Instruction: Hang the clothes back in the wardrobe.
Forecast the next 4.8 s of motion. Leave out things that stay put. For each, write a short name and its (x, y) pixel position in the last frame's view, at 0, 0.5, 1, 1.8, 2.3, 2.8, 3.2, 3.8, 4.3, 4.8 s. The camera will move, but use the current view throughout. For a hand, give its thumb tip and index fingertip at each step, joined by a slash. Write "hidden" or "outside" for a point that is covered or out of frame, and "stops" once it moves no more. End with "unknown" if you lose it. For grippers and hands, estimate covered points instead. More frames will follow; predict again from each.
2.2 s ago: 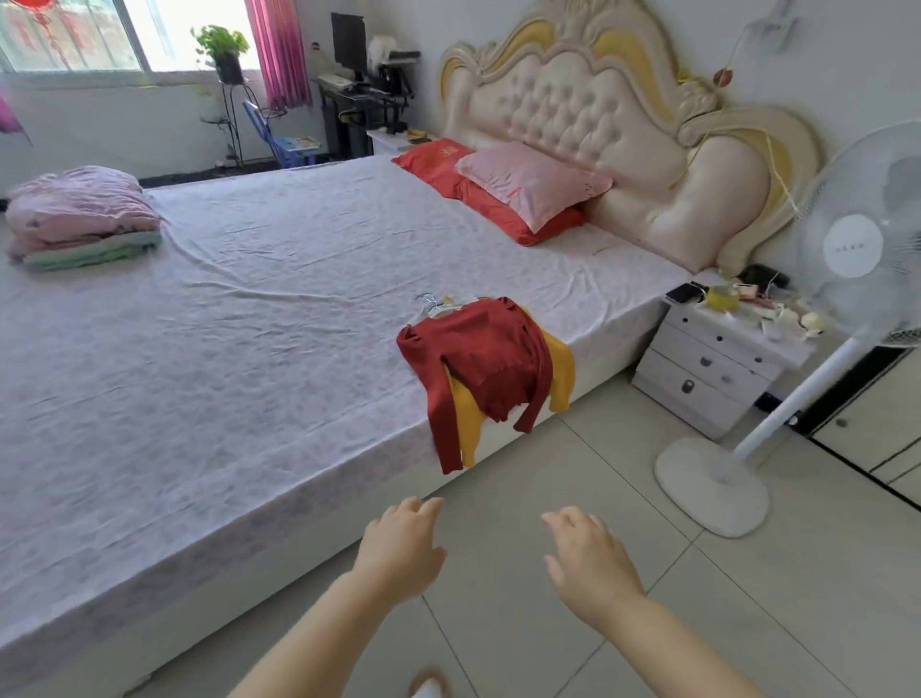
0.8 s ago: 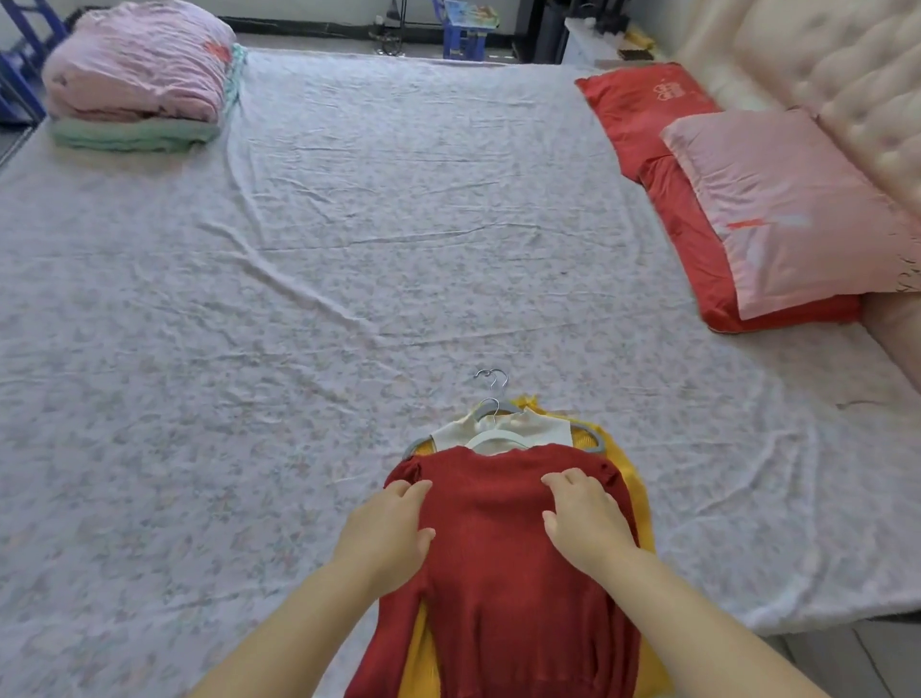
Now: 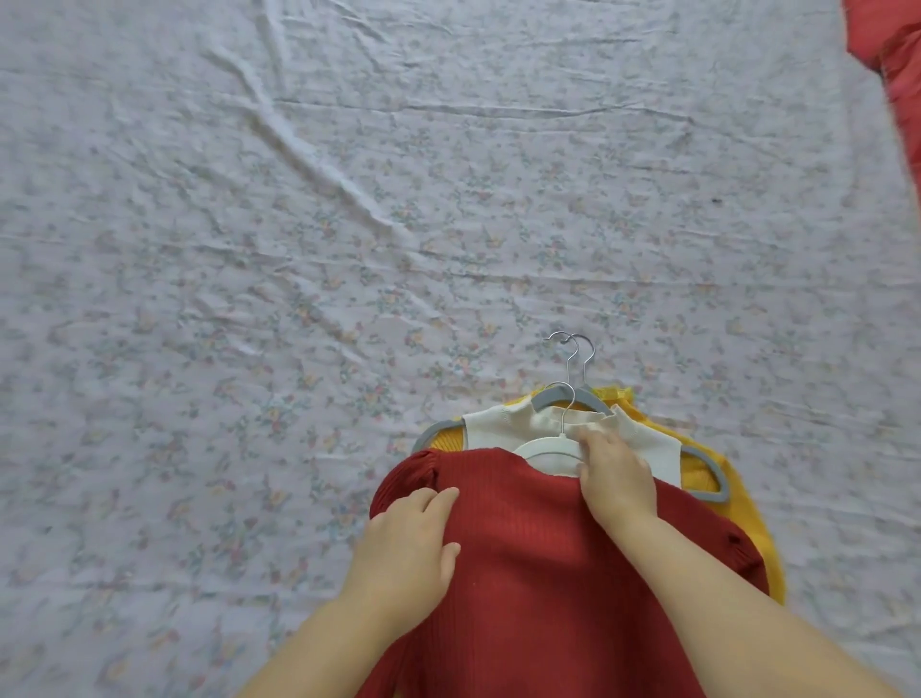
red ribbed sweater on hanger: (540, 590) (573, 668) hidden hidden hidden hidden hidden hidden hidden hidden
left hand: (461, 525)/(458, 464) (517, 539)/(507, 438) unknown
right hand: (584, 453)/(570, 424) (627, 556)/(617, 510) unknown

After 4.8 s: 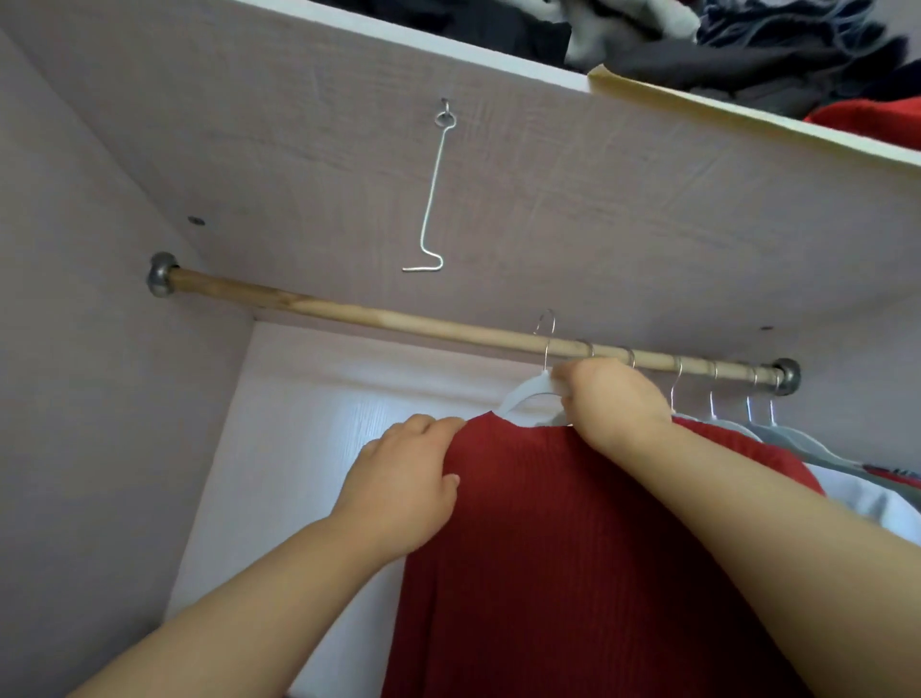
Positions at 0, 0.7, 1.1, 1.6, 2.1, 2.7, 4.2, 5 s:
red ribbed sweater on hanger: (576, 576) outside stops
left hand: (460, 456)/(468, 397) (407, 547)/(413, 482) outside unknown
right hand: (588, 395)/(561, 388) (491, 511)/(477, 460) outside unknown

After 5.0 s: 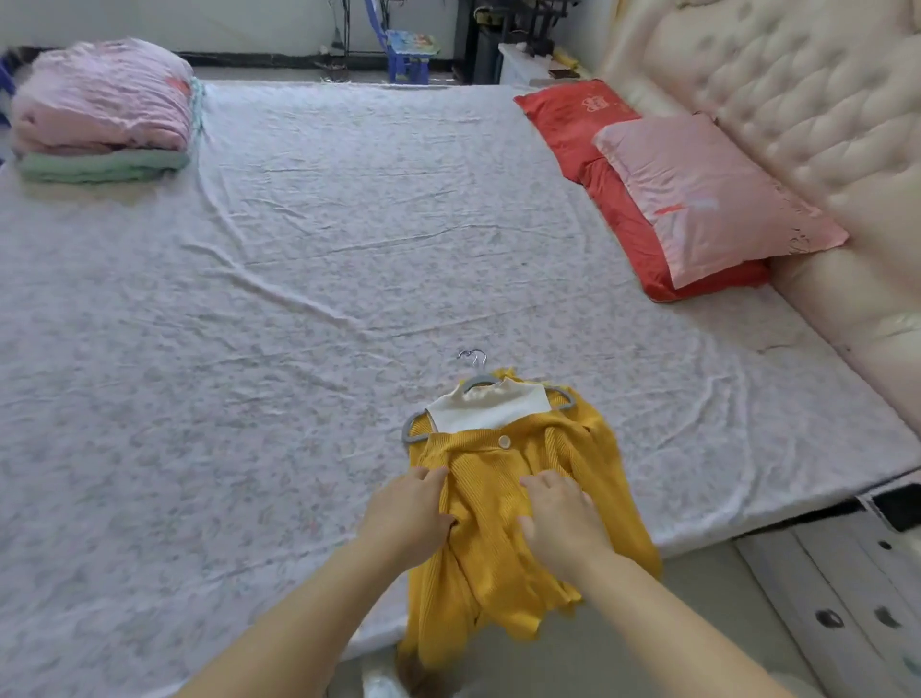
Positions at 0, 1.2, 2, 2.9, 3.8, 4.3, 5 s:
yellow buttoned top with white collar on hanger: (497, 496) (515, 485) (483, 440) hidden hidden hidden hidden
left hand: (455, 502)/(448, 452) (452, 416)/(436, 400) (452, 383)/(439, 361) unknown
right hand: (517, 503)/(516, 465) (487, 372)/(484, 374) (499, 393)/(490, 351) unknown

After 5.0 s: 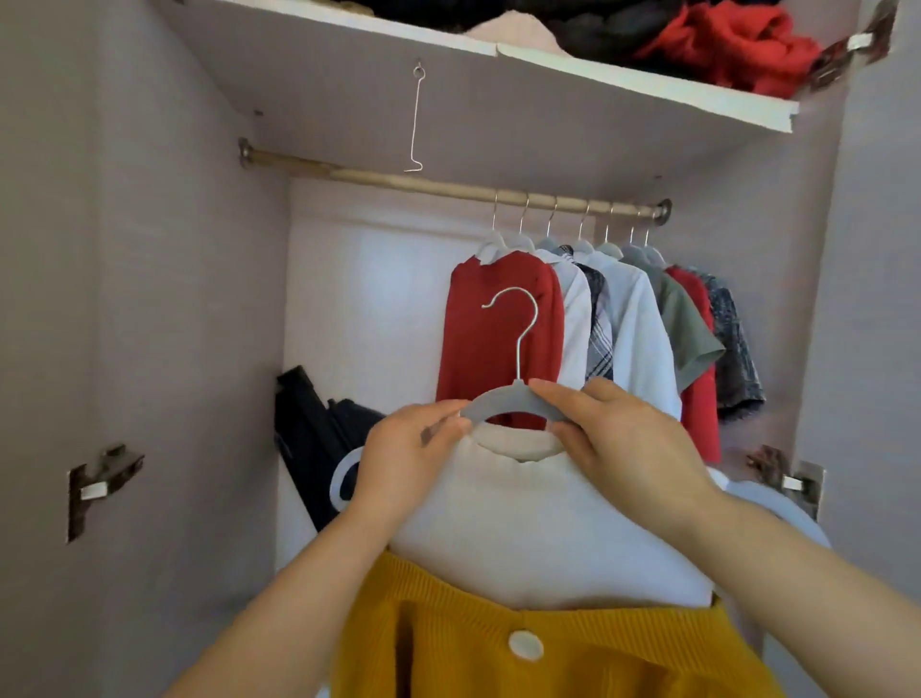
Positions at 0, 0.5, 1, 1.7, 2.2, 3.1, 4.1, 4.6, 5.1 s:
yellow buttoned top with white collar on hanger: (532, 597) (447, 379) (443, 311) (451, 361) (451, 361) hidden hidden hidden hidden
left hand: (465, 418)/(483, 400) (400, 283)/(398, 271) (387, 266)/(388, 247) (386, 308)/(384, 285) (309, 517)/(287, 492) unknown
right hand: (547, 418)/(522, 369) (466, 275)/(452, 260) (466, 214)/(455, 204) (415, 301)/(410, 278) (346, 509)/(340, 482) unknown

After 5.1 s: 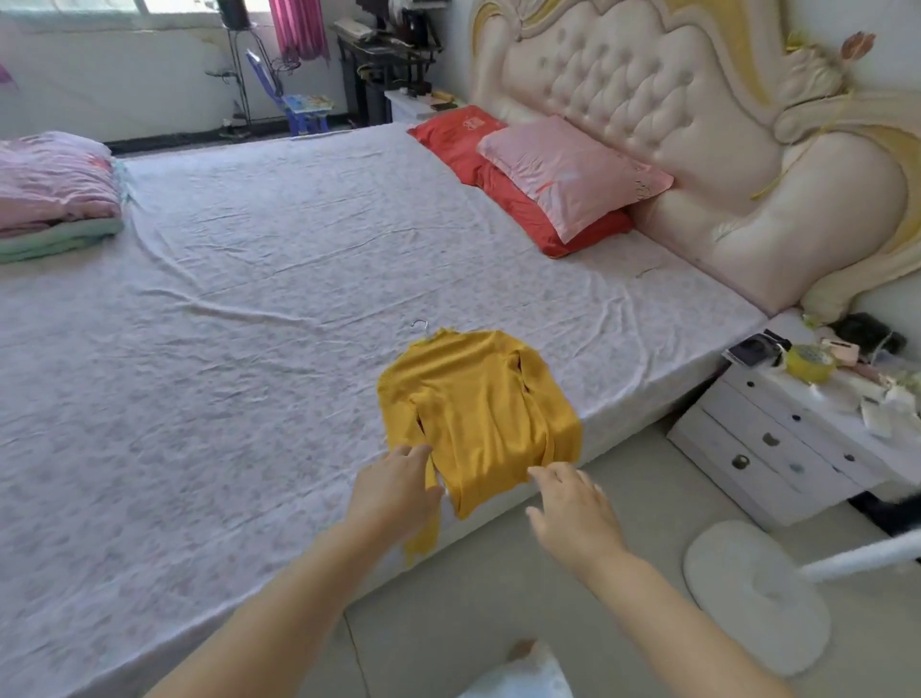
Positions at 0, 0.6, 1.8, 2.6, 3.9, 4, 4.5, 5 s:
yellow frill-neck sweater on hanger: (479, 410) (479, 410) (472, 413) (465, 373) outside outside hidden hidden
left hand: (444, 473)/(432, 430) (461, 350)/(441, 331) (419, 349)/(405, 345) (413, 316)/(409, 310) unknown
right hand: (523, 493)/(525, 453) (517, 348)/(509, 332) (426, 328)/(431, 330) (429, 280)/(432, 278) unknown

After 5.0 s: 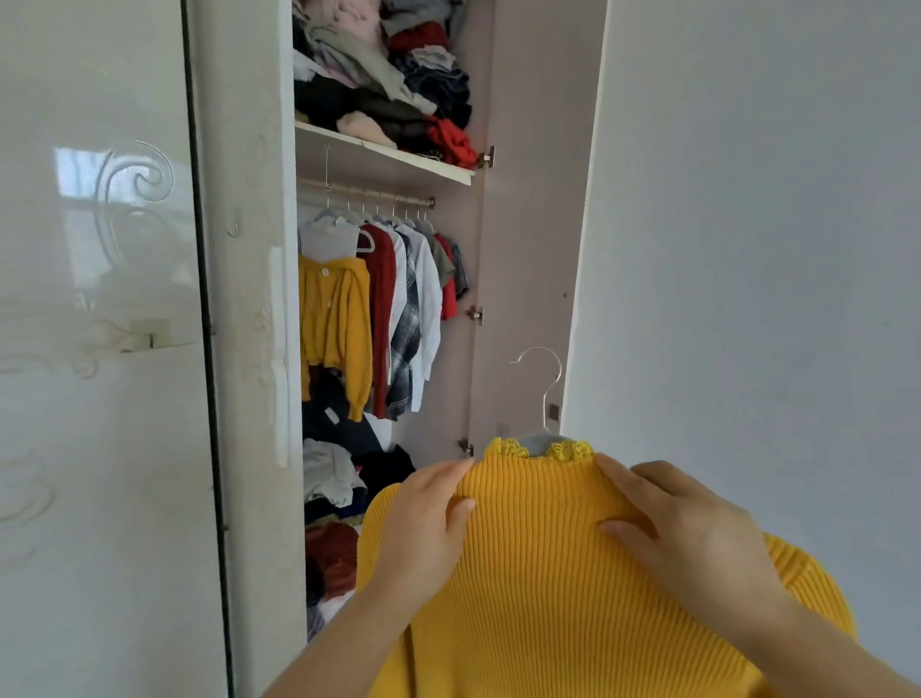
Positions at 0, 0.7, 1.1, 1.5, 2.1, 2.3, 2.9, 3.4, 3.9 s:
yellow frill-neck sweater on hanger: (547, 597) (433, 423) (387, 367) (336, 312) (294, 267) (284, 266) (281, 284) (296, 299) (296, 299)
left hand: (471, 491)/(472, 446) (400, 333)/(398, 314) (369, 290)/(364, 274) (318, 252)/(310, 236) (287, 220)/(281, 203) (280, 220)/(274, 203) (273, 238)/(265, 221) (284, 286)/(276, 272) (319, 342)/(308, 325)
right hand: (606, 555)/(604, 477) (455, 336)/(454, 309) (414, 287)/(412, 261) (358, 246)/(356, 225) (315, 210)/(317, 200) (310, 210)/(311, 201) (303, 230)/(300, 211) (307, 288)/(301, 272) (341, 342)/(334, 326)

